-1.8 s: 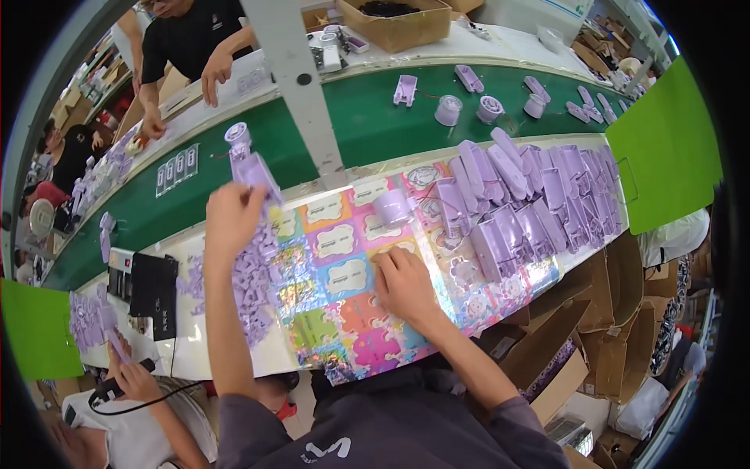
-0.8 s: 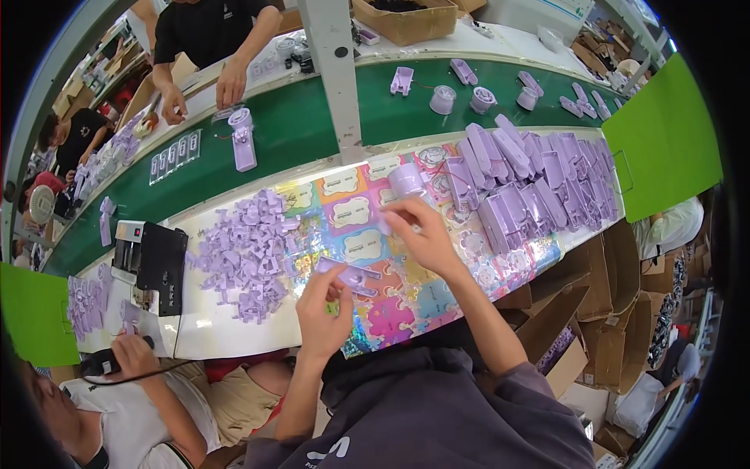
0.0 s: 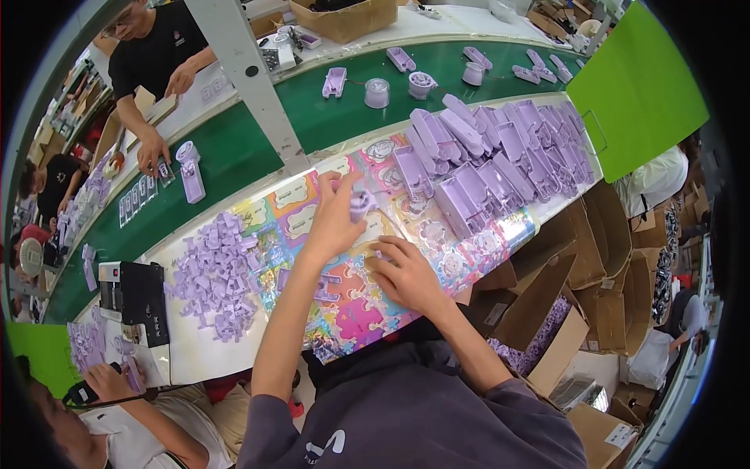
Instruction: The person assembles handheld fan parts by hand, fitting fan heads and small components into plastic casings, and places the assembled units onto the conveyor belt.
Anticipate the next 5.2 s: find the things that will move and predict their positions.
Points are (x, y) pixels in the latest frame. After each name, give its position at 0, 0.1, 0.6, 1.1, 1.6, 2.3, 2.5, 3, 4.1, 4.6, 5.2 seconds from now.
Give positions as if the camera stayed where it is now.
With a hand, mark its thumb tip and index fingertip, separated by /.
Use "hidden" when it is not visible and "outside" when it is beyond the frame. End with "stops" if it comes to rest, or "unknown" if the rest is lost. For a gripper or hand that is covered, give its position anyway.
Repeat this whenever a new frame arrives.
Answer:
purple fan handle casing: (309, 285) (309, 285) (309, 285) (309, 285) (309, 285) (309, 285) (309, 285) (314, 291) (316, 304) (314, 304) (296, 309)
round purple fan head: (360, 203) (347, 210) (352, 254) (349, 271) (349, 310) (357, 332) (367, 311) (386, 289) (370, 294) (362, 290) (340, 289)
small purple hinge piece: (362, 237) (367, 239) (385, 250) (375, 256) (381, 296) (386, 319) (382, 284) (364, 294) (350, 295) (346, 292) (330, 295)
left hand: (364, 219)/(357, 183) (352, 228)/(346, 191) (357, 270)/(354, 230) (363, 279)/(348, 246) (371, 315)/(361, 286) (373, 328)/(368, 313) (356, 314)/(350, 283) (322, 307)/(327, 266) (329, 308)/(342, 268) (340, 312)/(345, 275) (327, 308)/(331, 279)
right hand: (382, 273)/(370, 262) (383, 272)/(371, 262) (387, 261)/(379, 230) (376, 270)/(371, 237) (380, 305)/(380, 281) (387, 330)/(388, 304) (359, 345)/(370, 290) (388, 307)/(376, 272) (389, 303)/(363, 265) (390, 300)/(345, 263) (374, 296)/(328, 267)

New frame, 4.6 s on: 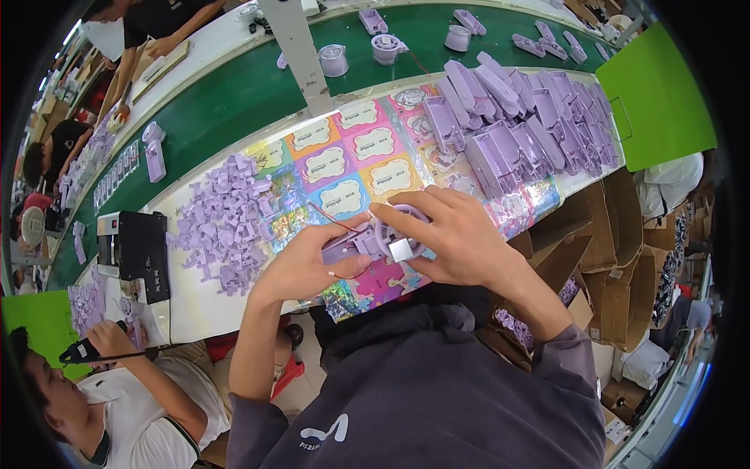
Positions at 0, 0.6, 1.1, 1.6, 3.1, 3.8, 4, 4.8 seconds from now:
purple fan handle casing: (343, 249) (328, 254) (208, 133) (202, 136) (166, 156) stops
round purple fan head: (402, 233) (384, 233) (217, 92) (201, 105) (168, 126) stops
small purple hinge piece: (369, 242) (352, 243) hidden hidden hidden hidden hidden hidden
purple fan handle casing: (282, 60) (282, 60) (282, 60) (282, 60) (255, 158) (376, 129) stops
purple fan handle casing: (373, 21) (373, 21) (373, 21) (373, 21) (282, 125) (410, 117) stops
round purple fan head: (333, 61) (333, 61) (333, 61) (333, 61) (333, 61) (333, 61) (264, 86) hidden
round purple fan head: (386, 49) (386, 49) (386, 49) (386, 49) (386, 49) (386, 49) (386, 49) (266, 79)
left hand: (360, 264)/(367, 223) (347, 258)/(354, 226) (219, 110)/(217, 115) (192, 119)/(175, 110) (256, 153)/(245, 145) (271, 109)/(260, 104) (271, 96)/(263, 69) (270, 114)/(249, 85)
right hand: (416, 253)/(373, 207) (401, 247)/(356, 209) (375, 193)/(374, 168) (370, 194)/(369, 183) (381, 187)/(384, 183) (391, 168)/(395, 165) (390, 167)/(394, 161) (395, 168)/(398, 158)

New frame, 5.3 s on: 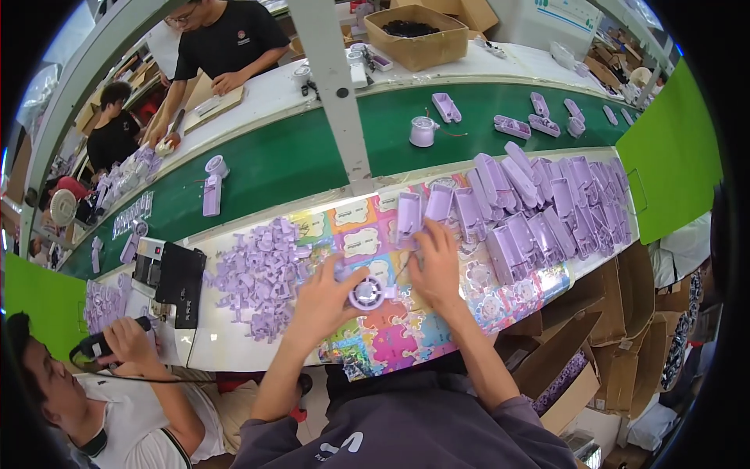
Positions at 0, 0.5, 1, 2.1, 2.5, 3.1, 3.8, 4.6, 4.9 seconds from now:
purple fan handle casing: (409, 217) (409, 217) (409, 217) (409, 217) (409, 217) (409, 217) (409, 217) (402, 241) (395, 262)
round purple fan head: hidden hidden (328, 298) (290, 321) (303, 342) (340, 353) (434, 295) (457, 290) (461, 291)
small purple hinge piece: hidden hidden (344, 245) (335, 276) (336, 298) (361, 328) (426, 257) (423, 276) (422, 282)
left hand: (360, 311)/(365, 271) (379, 314)/(367, 271) (355, 302)/(338, 272) (288, 301)/(294, 286) (293, 319)/(312, 293) (348, 331)/(351, 323) (397, 276)/(403, 252) (397, 255)/(409, 226) (397, 283)/(397, 239)
right hand: (414, 255)/(415, 236) (322, 244)/(314, 233) (351, 249)/(346, 241) (340, 287)/(327, 264) (341, 307)/(339, 289) (363, 340)/(362, 320) (414, 319)/(426, 269) (429, 296)/(455, 267) (431, 297)/(457, 258)

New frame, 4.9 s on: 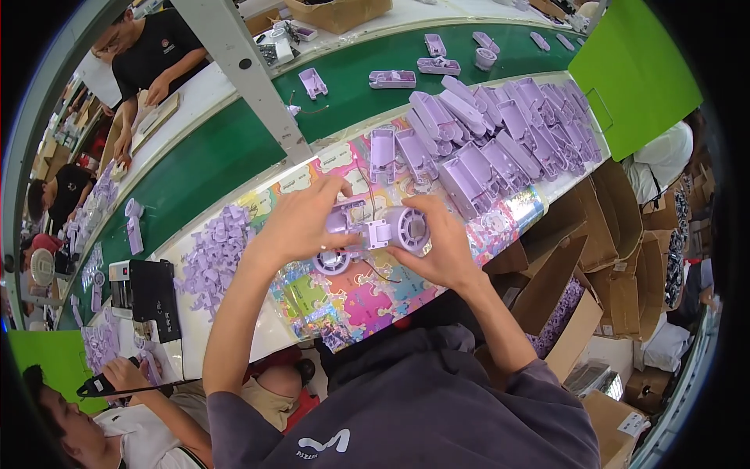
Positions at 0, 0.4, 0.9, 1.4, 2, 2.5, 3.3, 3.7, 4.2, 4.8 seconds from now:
purple fan handle casing: (343, 219) (343, 235) (337, 241) (333, 238) (240, 211) (201, 178) (144, 210) stops
round purple fan head: (408, 229) (393, 226) (385, 229) (374, 232) (255, 155) (195, 149) (140, 185) stops
round purple fan head: (294, 109) (294, 109) (294, 109) (294, 109) (294, 109) (294, 109) (233, 143) (235, 147) (185, 275) (250, 286)
left hand: (352, 240)/(342, 196) (357, 255)/(355, 216) (351, 262)/(361, 218) (362, 251)/(358, 222) (249, 199)/(249, 188) (199, 165)/(200, 170) (247, 157)/(236, 134) (250, 142)/(249, 134) (213, 262)/(212, 240) (270, 275)/(268, 253)
right hand: (392, 248)/(408, 200) (394, 242)/(390, 199) (400, 243)/(385, 200) (399, 243)/(378, 201) (373, 234)/(379, 192) (387, 243)/(386, 235) (386, 243)/(386, 236) (383, 235)/(383, 230) (276, 260)/(264, 244) (292, 241)/(283, 218)

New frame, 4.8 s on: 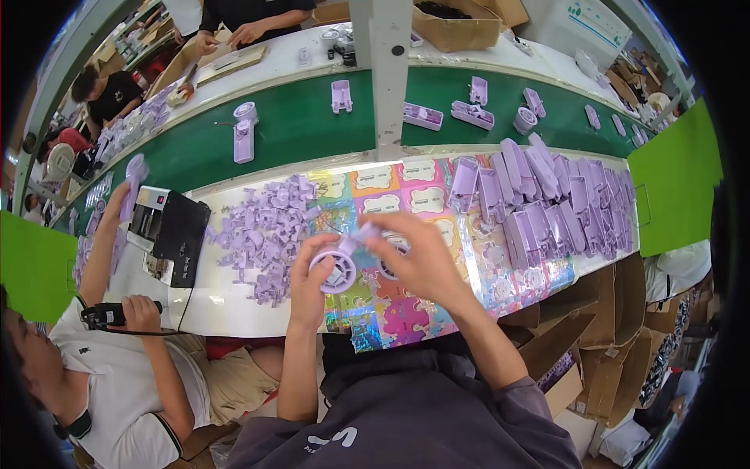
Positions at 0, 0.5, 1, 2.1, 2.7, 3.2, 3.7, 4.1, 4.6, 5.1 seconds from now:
round purple fan head: (334, 269) (358, 288) (456, 261) (483, 288) (507, 274) (462, 246) (452, 249) (460, 243) (307, 98) (285, 88)
purple fan handle casing: (341, 96) (341, 96) (341, 96) (412, 182) (432, 201) (418, 243) (411, 242) (407, 244) (296, 130) (288, 110)
small purple hinge piece: (367, 233) (370, 265) (470, 234) (457, 273) (475, 258) (415, 241) (410, 242) (405, 244) hidden hidden
left hand: (329, 259)/(331, 237) (354, 272)/(353, 262) (346, 149)/(336, 141) (361, 238)/(386, 205) (371, 215)/(378, 183) (385, 263)/(398, 215) (400, 259)/(404, 228) (398, 262)/(402, 232) (280, 122)/(277, 133) (294, 121)/(294, 90)
right hand: (371, 236)/(368, 210) (369, 273)/(368, 254) (470, 230)/(460, 224) (457, 304)/(464, 276) (485, 286)/(490, 252) (444, 268)/(422, 243) (436, 272)/(422, 248) (432, 275)/(410, 248) (467, 246)/(472, 230) (460, 250)/(462, 245)

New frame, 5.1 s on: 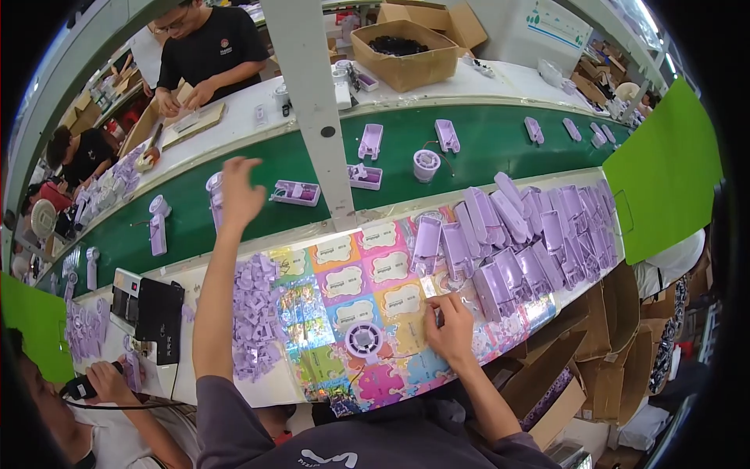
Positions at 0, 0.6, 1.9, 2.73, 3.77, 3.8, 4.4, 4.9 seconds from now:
purple casing with battery: (295, 192) (311, 242) (365, 271) stops
purple casing with battery: (364, 177) (364, 177) (289, 228) (342, 296) stops
purple fan handle casing: (370, 141) (370, 141) (370, 141) (370, 141) (283, 221) (280, 235) (314, 316) (314, 316)
left hand: (254, 189)/(251, 157) (294, 244)/(312, 229) (267, 240)/(281, 216) (293, 255)/(294, 240) (282, 238)/(271, 220) (284, 252)/(271, 234) (381, 358)/(352, 334) (381, 353)/(355, 325)
right hand: (431, 308)/(432, 303) (432, 310)/(433, 305) (429, 308)/(431, 303) (429, 309)/(431, 305) (388, 344)/(402, 312) (379, 349)/(393, 313) (377, 274)/(370, 258) (387, 260)/(390, 250)

